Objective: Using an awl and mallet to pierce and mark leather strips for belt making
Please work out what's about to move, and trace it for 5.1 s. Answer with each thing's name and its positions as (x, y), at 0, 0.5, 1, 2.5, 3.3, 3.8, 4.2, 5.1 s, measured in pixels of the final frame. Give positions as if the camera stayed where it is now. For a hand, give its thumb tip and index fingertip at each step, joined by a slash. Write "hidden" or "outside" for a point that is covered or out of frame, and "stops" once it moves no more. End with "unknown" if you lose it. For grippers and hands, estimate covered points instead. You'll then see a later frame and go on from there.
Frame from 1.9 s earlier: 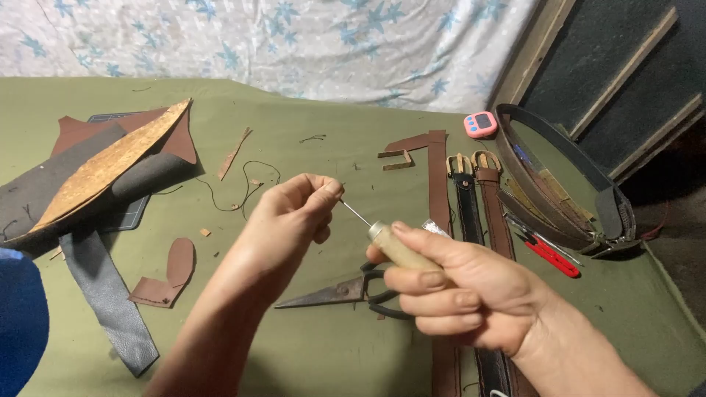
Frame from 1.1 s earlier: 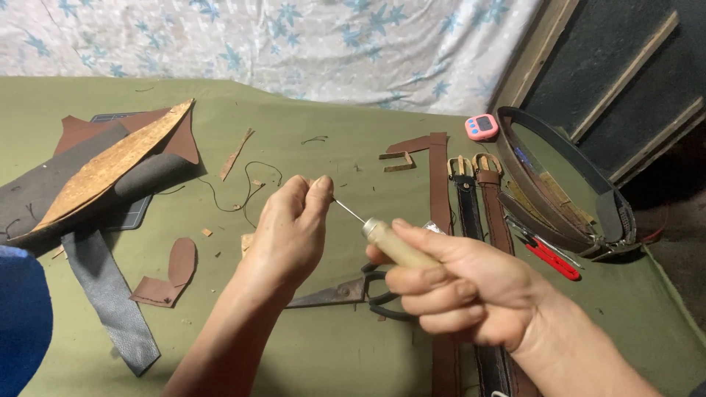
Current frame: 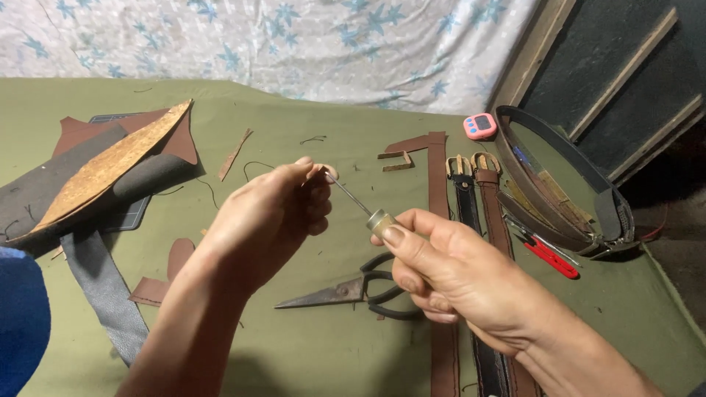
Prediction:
wooden-handled awl: (382, 224) (398, 219) (420, 194) (379, 235) (381, 261) (374, 262) (393, 279) (376, 268)
small cork leather strip: (328, 171) (330, 180) (349, 199) (346, 200) hidden hidden hidden hidden
left hand: (310, 164)/(326, 181) (328, 185)/(334, 174) (345, 200)/(346, 210) (338, 207)/(342, 212) (348, 225)/(313, 258) (323, 222)/(306, 250) (335, 235)/(320, 262) (321, 233)/(304, 255)
right hand: (384, 229)/(381, 246) (397, 242)/(408, 226) (435, 214)/(430, 192) (378, 249)/(371, 235) (378, 263)/(385, 283) (372, 262)/(412, 285) (388, 260)/(387, 309) (380, 269)/(383, 295)

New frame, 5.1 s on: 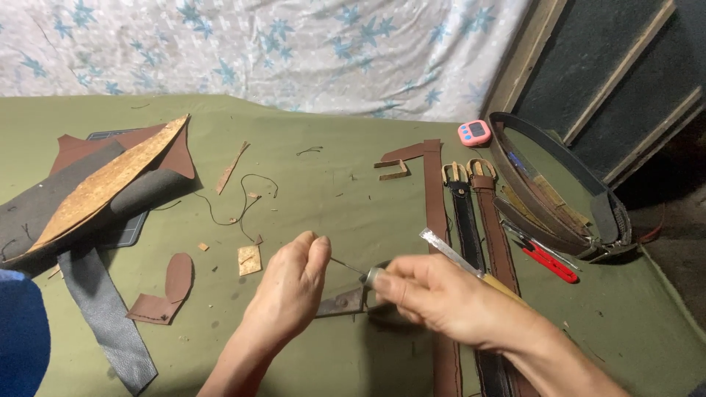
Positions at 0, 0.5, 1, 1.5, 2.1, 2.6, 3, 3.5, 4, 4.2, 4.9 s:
wooden-handled awl: (373, 278) (381, 282) (378, 270) (373, 266) (382, 251) (401, 262) (395, 232) (385, 247) (377, 241) (374, 241) (388, 239)
small cork leather strip: hidden hidden hidden hidden (321, 205) (329, 204) (335, 199) (333, 195) (334, 194) (331, 194) (341, 201)
left hand: (317, 244)/(300, 267) (319, 245)/(305, 272) (311, 240)/(293, 264) (314, 225)/(297, 256) (316, 205)/(315, 223) (333, 211)/(329, 221) (348, 206)/(342, 209) (329, 192)/(328, 208) (332, 187)/(347, 189) (325, 192)/(336, 187) (337, 208)/(339, 201)
right hand: (376, 279)/(380, 305) (384, 261)/(393, 315) (376, 283)/(402, 287) (382, 271)/(404, 297) (397, 237)/(389, 294) (416, 248)/(433, 306) (395, 259)/(405, 243) (403, 244)/(382, 282) (389, 237)/(362, 245) (387, 237)/(358, 248) (385, 244)/(381, 240)

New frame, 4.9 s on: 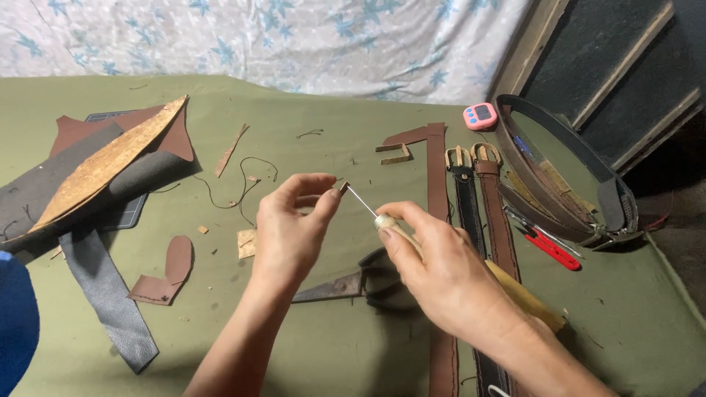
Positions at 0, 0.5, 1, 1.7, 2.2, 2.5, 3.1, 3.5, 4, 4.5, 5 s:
wooden-handled awl: (387, 224) (385, 234) (372, 232) (374, 224) (377, 229) (382, 209) (380, 219) (385, 229) (379, 233) (388, 246) (403, 269)
small cork leather strip: (340, 185) (344, 188) (344, 202) (340, 192) (341, 190) (327, 153) (324, 173) (332, 174) (335, 180) (343, 192) (356, 193)
left hand: (336, 191)/(338, 185) (337, 194)/(346, 188) (332, 205)/(350, 203) (336, 192)/(348, 194) (337, 190)/(349, 189) (330, 158)/(328, 145) (327, 165)/(330, 160) (318, 185)/(332, 172) (330, 181)/(340, 178) (340, 198)/(345, 203) (350, 198)/(354, 196)
right hand: (384, 229)/(380, 225) (382, 224)/(359, 233) (370, 231)/(357, 239) (373, 227)/(355, 230) (372, 233)/(362, 234) (373, 225)/(363, 191) (375, 228)/(367, 237) (394, 217)/(361, 247) (380, 226)/(355, 256) (379, 233)/(364, 227) (375, 237)/(357, 185)

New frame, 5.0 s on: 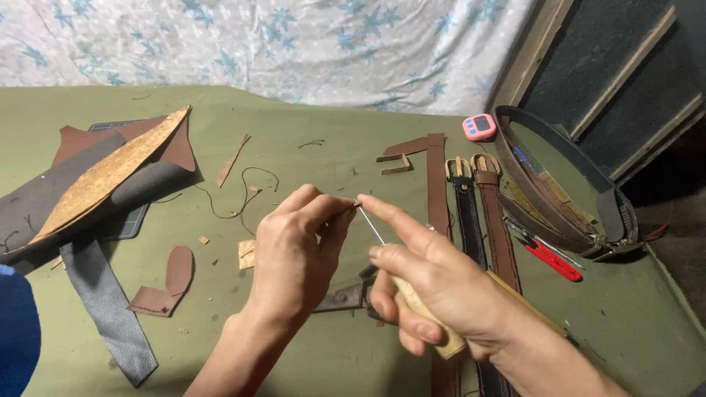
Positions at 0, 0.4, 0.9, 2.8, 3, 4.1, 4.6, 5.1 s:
wooden-handled awl: (402, 282) (401, 289) (408, 278) (408, 265) (408, 264) (397, 278) (391, 255) (272, 246)
small cork leather strip: (355, 205) (359, 215) (361, 218) (388, 218) (390, 218) (379, 235) (373, 212) (264, 207)
left hand: (350, 210)/(354, 208) (356, 219)/(353, 238) (356, 223)/(344, 247) unknown
right hand: (373, 250)/(356, 198) (377, 265)/(361, 208) (383, 254)/(359, 215) (397, 258)/(394, 260) (399, 257)/(394, 258) (388, 281)/(378, 281) (378, 246)/(377, 245) (406, 182)/(397, 169)

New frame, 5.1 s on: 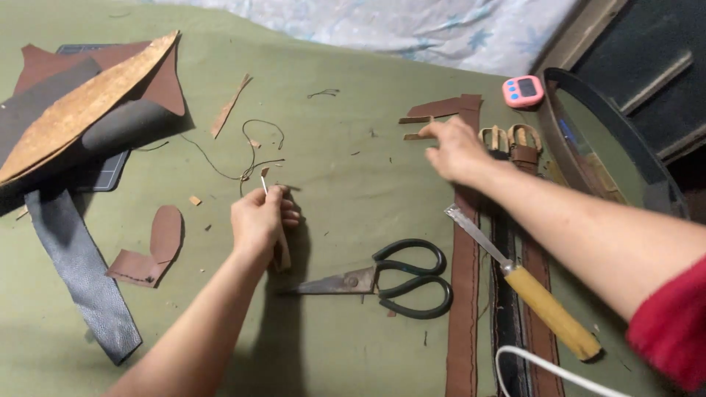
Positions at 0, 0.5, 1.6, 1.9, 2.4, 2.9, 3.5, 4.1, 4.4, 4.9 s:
wooden-handled awl: (274, 218) (276, 227) (266, 198) (309, 198) (353, 203) (369, 204) (362, 230) (369, 230) (363, 234) (375, 242)
small cork leather strip: (265, 173) (263, 177) (267, 145) (306, 127) (331, 122) (310, 140) (318, 166) (321, 175) (318, 179) (323, 189)
U-shaped folded cork leather strip: (419, 129) (413, 125) (442, 179) (398, 154) hidden hidden (389, 219) stops
left hand: (279, 188)/(286, 195) (276, 193)/(286, 198) (275, 184)/(279, 168) (317, 173)/(322, 161) (372, 166)/(362, 157) (314, 144)/(302, 132) (308, 173)/(307, 179) (317, 184)/(319, 183) (310, 190)/(312, 191) (316, 199)/(317, 199)
right hand: (431, 154)/(422, 138) (417, 131)/(422, 130) (440, 186)/(444, 183) (406, 172)/(403, 165) (357, 235)/(352, 249) (392, 225)/(358, 245) (364, 238)/(359, 280) (386, 240)/(389, 258) (382, 241)/(379, 259) (379, 250)/(381, 292)

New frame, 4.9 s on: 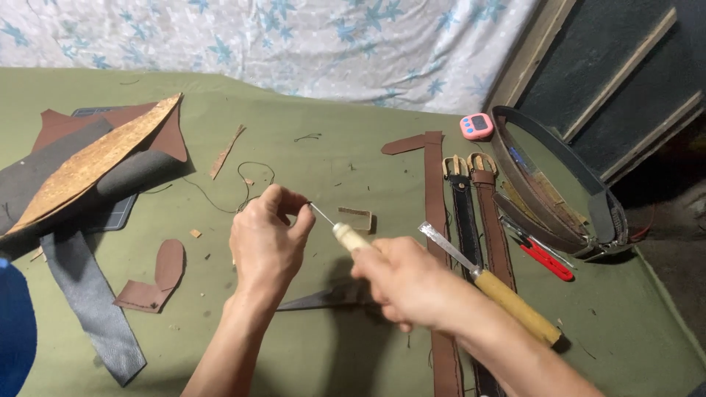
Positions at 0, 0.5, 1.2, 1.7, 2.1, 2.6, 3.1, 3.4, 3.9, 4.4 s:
wooden-handled awl: (349, 237) (352, 245) (352, 247) (360, 247) (370, 239) (366, 230) (355, 260) (359, 245) (351, 237) (378, 194)
small cork leather strip: (308, 203) (316, 206) (325, 213) (325, 208) (332, 204) (330, 207) (322, 193) (324, 188) (309, 190) (279, 185)
left hand: (302, 211)/(303, 212) (308, 211)/(314, 213) (319, 218)/(318, 222) (319, 211)/(320, 213) (324, 210)/(331, 205) (320, 213)/(327, 211) (321, 198)/(324, 205) (315, 196)/(313, 207) (306, 196)/(302, 205) (282, 188)/(285, 187)
right hand: (352, 241)/(357, 279) (360, 264)/(364, 292) (353, 244)/(341, 278) (357, 251)/(376, 276) (363, 223)/(350, 244) (370, 231)/(360, 227) (352, 233)/(333, 263) (363, 220)/(338, 257) (354, 224)/(336, 250) (354, 203)/(351, 217)

